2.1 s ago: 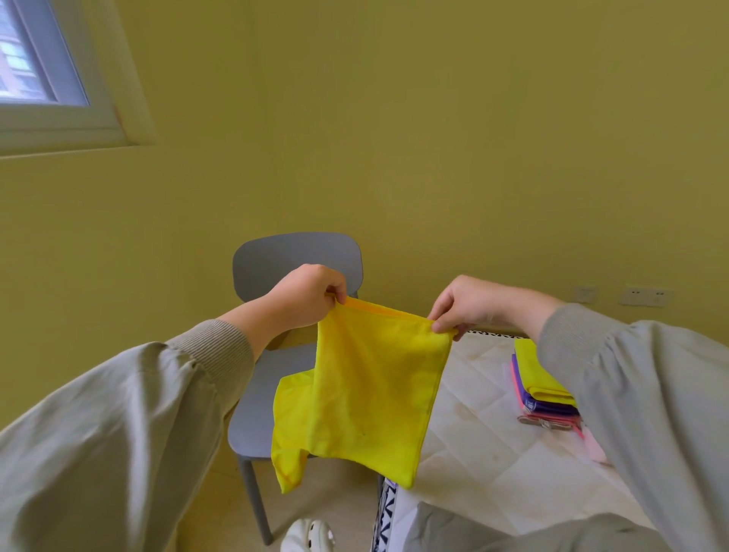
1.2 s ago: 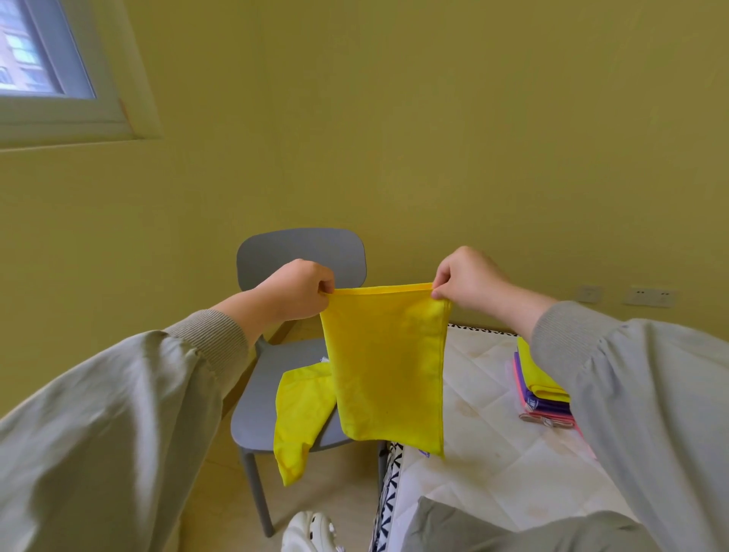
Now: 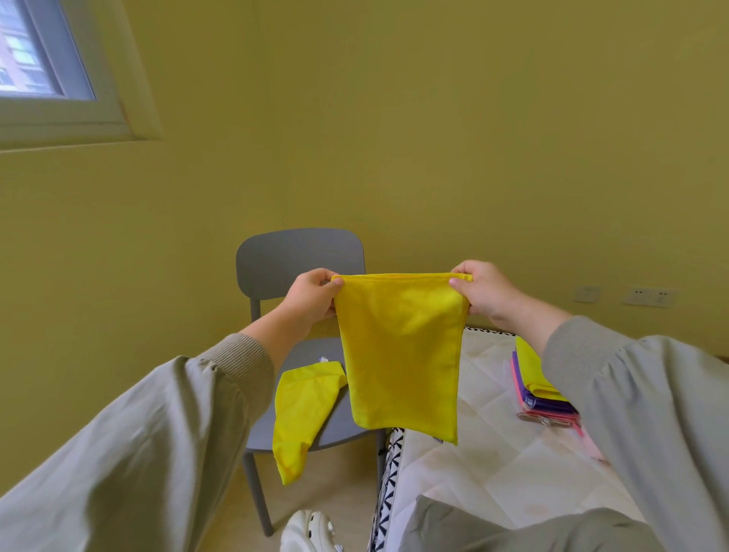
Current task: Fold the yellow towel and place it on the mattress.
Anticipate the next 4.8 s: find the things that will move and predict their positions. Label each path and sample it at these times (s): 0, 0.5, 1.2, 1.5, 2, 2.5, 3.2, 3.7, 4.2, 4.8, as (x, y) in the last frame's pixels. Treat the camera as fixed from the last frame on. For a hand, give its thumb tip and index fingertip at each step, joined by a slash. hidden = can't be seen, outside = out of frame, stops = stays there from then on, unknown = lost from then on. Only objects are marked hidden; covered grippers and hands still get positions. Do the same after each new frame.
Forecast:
yellow towel: (403, 353) (439, 415) (445, 390) (450, 393) (451, 400) (450, 405) (462, 439) (453, 443) stops
left hand: (340, 279)/(345, 284) (377, 315)/(377, 320) (415, 332)/(415, 330) (409, 357)/(412, 362) (408, 409)/(413, 407) (405, 414)/(399, 409) (414, 430)/(406, 433) (406, 409)/(411, 396) (408, 400)/(421, 403) (420, 407)/(424, 398)
right hand: (450, 280)/(444, 281) (475, 319)/(475, 323) (484, 336)/(480, 337) (491, 373)/(487, 375) (493, 426)/(491, 419) (488, 430)/(495, 424) (515, 447)/(517, 453) (456, 432)/(466, 406) stops

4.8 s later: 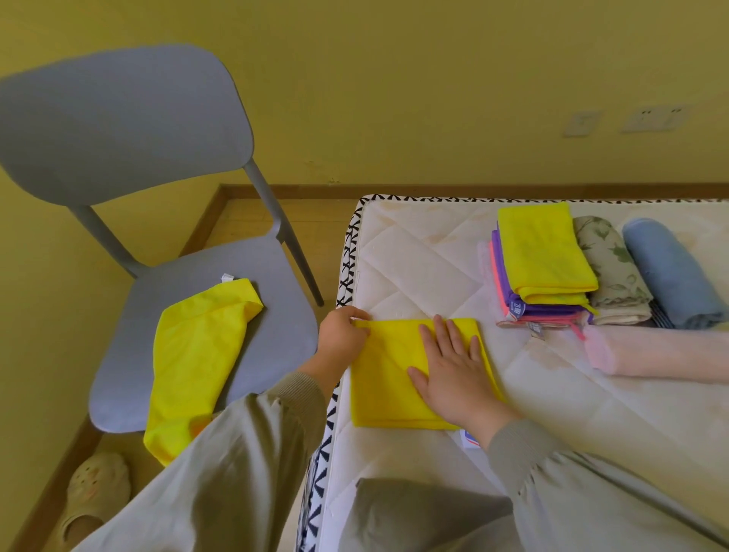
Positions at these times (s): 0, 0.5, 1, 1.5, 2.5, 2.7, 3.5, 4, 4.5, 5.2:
yellow towel: (408, 372) (409, 372) (413, 376) (428, 374) (389, 358) (400, 377) (413, 390) (399, 390) (399, 374) (407, 379)
left hand: (363, 328)/(368, 314) (372, 364)/(351, 331) (403, 357)/(404, 322) (406, 360)/(401, 324) (386, 311)/(371, 319) (375, 314)/(383, 316) (408, 389)/(407, 350) (360, 360)/(347, 358) (361, 351)/(350, 341) (351, 354)/(358, 348)
right hand: (409, 363)/(424, 319) (413, 369)/(430, 323) (417, 360)/(420, 324) (459, 338)/(476, 348) (455, 372)/(472, 368) (462, 341)/(454, 339) (449, 361)/(459, 380) (439, 377)/(448, 374) (438, 362)/(443, 352) (452, 356)/(446, 353)

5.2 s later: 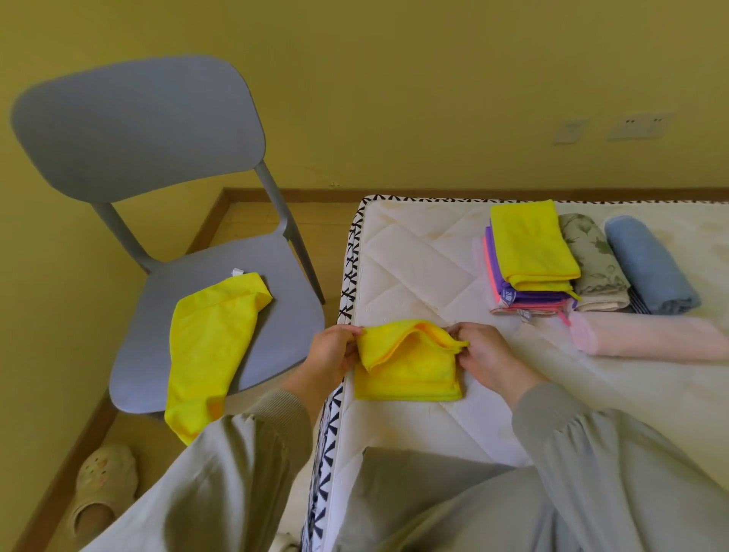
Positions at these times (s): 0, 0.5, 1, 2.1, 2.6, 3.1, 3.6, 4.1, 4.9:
yellow towel: (408, 361) (410, 360) (407, 366) (411, 374) (415, 372) (417, 347) (509, 205) (531, 226) (519, 246)
left hand: (356, 339)/(363, 333) (374, 350)/(353, 334) (358, 378)/(359, 328) (407, 382)/(403, 338) (396, 381)/(385, 337) (381, 352)/(373, 320) (435, 348)/(409, 308) (437, 341)/(413, 302) (435, 338)/(417, 300)
right hand: (449, 341)/(444, 336) (443, 350)/(446, 347) (440, 382)/(446, 373) (418, 367)/(421, 332) (428, 348)/(453, 345) (422, 336)/(419, 332) (531, 214)/(528, 205) (544, 259)/(519, 224) (490, 238)/(506, 206)

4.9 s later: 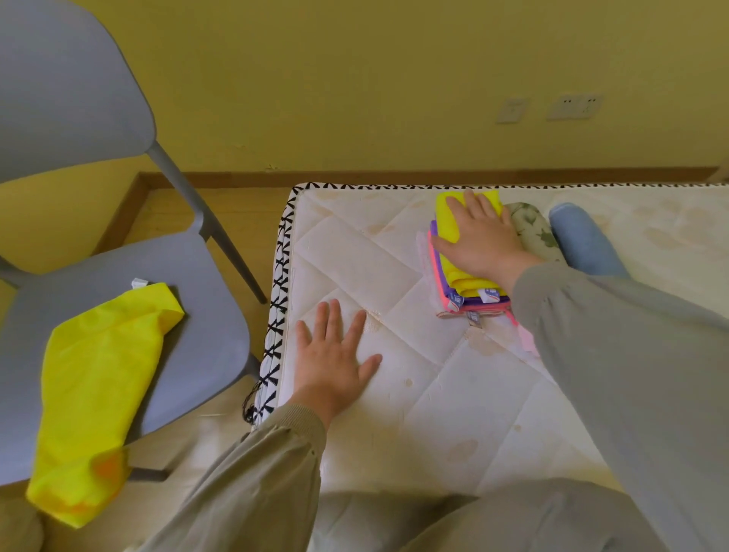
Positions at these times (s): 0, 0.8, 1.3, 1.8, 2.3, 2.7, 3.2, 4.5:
yellow towel: (99, 390) (99, 390) (99, 390) (99, 390) (101, 346) (144, 386) outside hidden
left hand: (377, 350)/(357, 305) (372, 345)/(359, 304) (251, 380)/(245, 326) (157, 385)/(123, 340) (135, 353)/(142, 336) (132, 308)/(152, 309) outside/(44, 291) unknown
right hand: (433, 234)/(450, 196) (444, 230)/(469, 198) (317, 300)/(334, 262) (190, 365)/(205, 324) (197, 359)/(208, 317) (210, 335)/(226, 267) (144, 318)/(158, 315) unknown

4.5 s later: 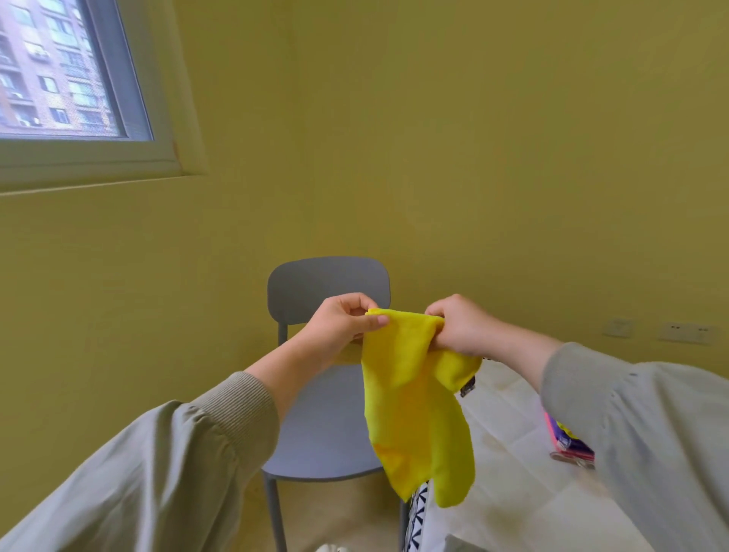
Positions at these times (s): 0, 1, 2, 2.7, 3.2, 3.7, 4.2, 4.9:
yellow towel: (416, 401) (436, 386) (421, 425) (457, 433) (431, 429) (435, 429) (431, 432) (401, 406)
left hand: (389, 320)/(378, 318) (344, 315)/(336, 327) (323, 315)/(326, 324) (420, 322)/(429, 320) (430, 325)/(428, 324) (419, 325)/(415, 327) (415, 316)/(410, 323) (345, 291)/(342, 307)
right hand: (431, 340)/(430, 340) (518, 313)/(504, 309) (486, 329)/(507, 336) (441, 300)/(449, 308) (427, 310)/(445, 316) (434, 337)/(438, 341) (422, 336)/(424, 340) (521, 334)/(520, 341)

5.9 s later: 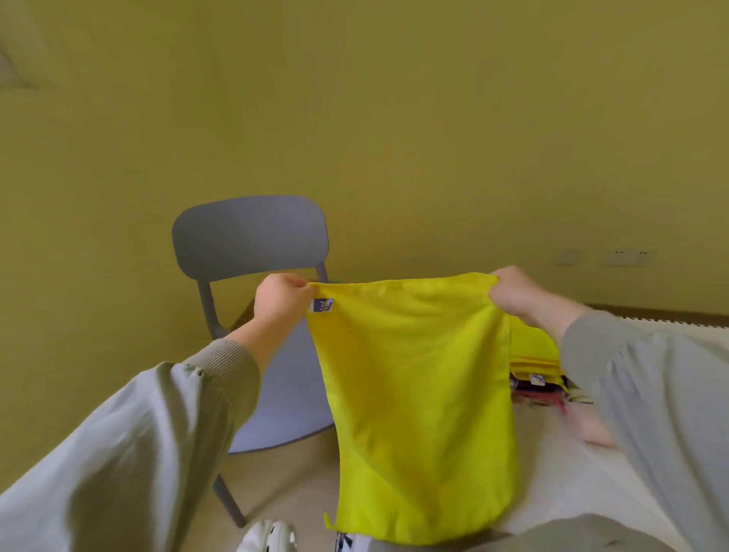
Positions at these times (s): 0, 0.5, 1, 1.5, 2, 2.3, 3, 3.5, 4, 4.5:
yellow towel: (419, 404) (413, 387) (413, 400) (410, 406) (411, 411) (413, 409) (422, 437) (425, 440) (431, 439) (431, 434)
left hand: (312, 287)/(314, 295) (349, 288)/(351, 287) (340, 358)/(344, 357) (326, 433)/(338, 428) (338, 431)/(331, 433) (352, 422)/(342, 428) (396, 407)/(397, 382) (423, 415)/(420, 387) stops
right hand: (492, 299)/(484, 306) (475, 305)/(465, 300) (480, 370)/(471, 365) (486, 438)/(476, 436) (493, 445)/(500, 445) (479, 437)/(488, 441) (453, 413)/(452, 391) (451, 420)/(463, 395) (489, 411)/(491, 426) (479, 387)/(481, 396)

